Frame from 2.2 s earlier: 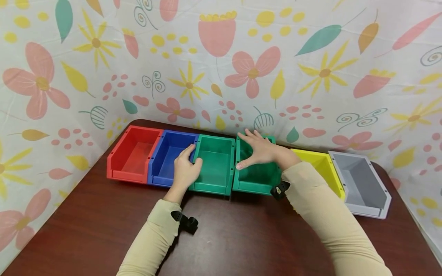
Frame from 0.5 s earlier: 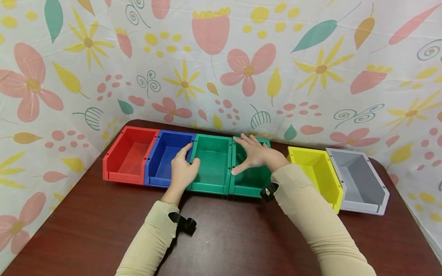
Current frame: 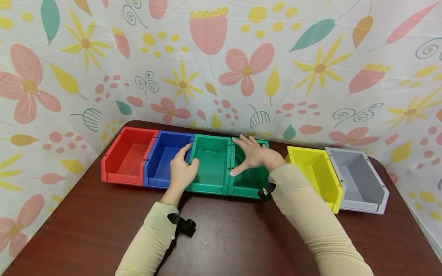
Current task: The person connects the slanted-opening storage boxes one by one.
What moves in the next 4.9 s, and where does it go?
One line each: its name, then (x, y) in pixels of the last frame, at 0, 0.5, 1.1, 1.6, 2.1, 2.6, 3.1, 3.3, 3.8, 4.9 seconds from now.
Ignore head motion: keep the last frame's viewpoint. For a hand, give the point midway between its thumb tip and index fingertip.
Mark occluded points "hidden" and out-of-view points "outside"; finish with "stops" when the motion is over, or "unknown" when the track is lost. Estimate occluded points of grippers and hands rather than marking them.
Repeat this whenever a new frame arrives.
red storage box: (129, 156) (129, 156) (128, 154) (125, 152) (120, 151) (117, 150) stops
blue storage box: (166, 159) (166, 159) (165, 157) (161, 155) (156, 155) stops
green storage box: (209, 165) (209, 165) (207, 162) (202, 161) (198, 160) (194, 159) stops
green storage box: hidden (249, 168) (248, 166) (243, 165) (238, 164) (234, 164) stops
yellow storage box: (314, 176) (314, 176) (314, 176) (314, 176) (314, 181) (310, 180) (298, 177) (297, 177) (295, 176) (285, 163)
left hand: (200, 151) (200, 151) (198, 148) (193, 147) (189, 146) (184, 145) (200, 145) (218, 145) (223, 147) (222, 150)

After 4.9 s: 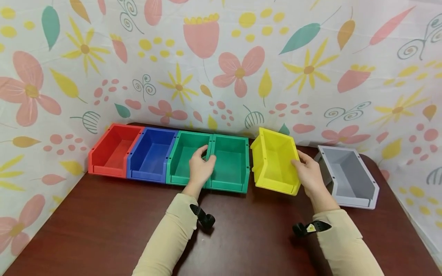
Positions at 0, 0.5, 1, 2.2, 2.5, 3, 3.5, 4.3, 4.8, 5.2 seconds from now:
right hand: (303, 153) (301, 151) (300, 150) (298, 145) (286, 141) (269, 145) (264, 146) (260, 147) stops

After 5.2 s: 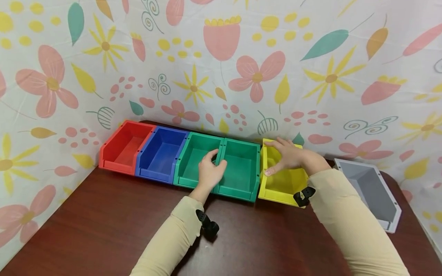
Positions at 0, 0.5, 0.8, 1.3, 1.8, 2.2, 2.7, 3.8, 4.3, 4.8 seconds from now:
gray storage box: (369, 193) (369, 193) (369, 193) (369, 193) (369, 193) (369, 193) (369, 193) (344, 182) (333, 177) (327, 175)
left hand: (228, 154) (229, 155) (229, 155) (229, 154) (229, 155) (223, 154) (259, 158) (264, 162) stops
right hand: (271, 158) (270, 159) (269, 161) (268, 162) (279, 162) (313, 164) (361, 166) (370, 180) (357, 175) (351, 172)

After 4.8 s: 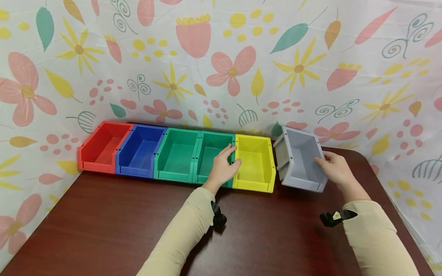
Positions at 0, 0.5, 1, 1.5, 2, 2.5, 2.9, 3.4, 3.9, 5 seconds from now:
red storage box: (106, 147) (106, 147) (106, 147) (106, 147) (106, 147) (106, 147) (106, 147) (106, 147) (106, 147) (120, 147)
blue storage box: (141, 151) (141, 151) (141, 151) (141, 151) (141, 151) (141, 151) (141, 151) (141, 151) (141, 151) (155, 150)
green storage box: (178, 156) (178, 156) (178, 156) (178, 156) (178, 156) (178, 156) (178, 156) (178, 156) (178, 156) (193, 154)
green storage box: (215, 159) (215, 159) (215, 159) (215, 159) (215, 159) (215, 159) (215, 159) (215, 159) (215, 159) (228, 157)
yellow storage box: (254, 163) (254, 163) (254, 163) (254, 163) (254, 163) (254, 163) (254, 163) (254, 163) (254, 163) (268, 161)
gray storage box: (301, 159) (300, 159) (299, 160) (299, 160) (298, 161) (297, 163) (296, 164) (295, 165) (294, 168) (307, 166)
left hand: (246, 152) (245, 152) (245, 152) (245, 152) (246, 152) (245, 152) (245, 152) (246, 152) (246, 152) (260, 151)
right hand: (324, 154) (322, 153) (319, 153) (294, 143) (286, 146) (284, 149) unknown

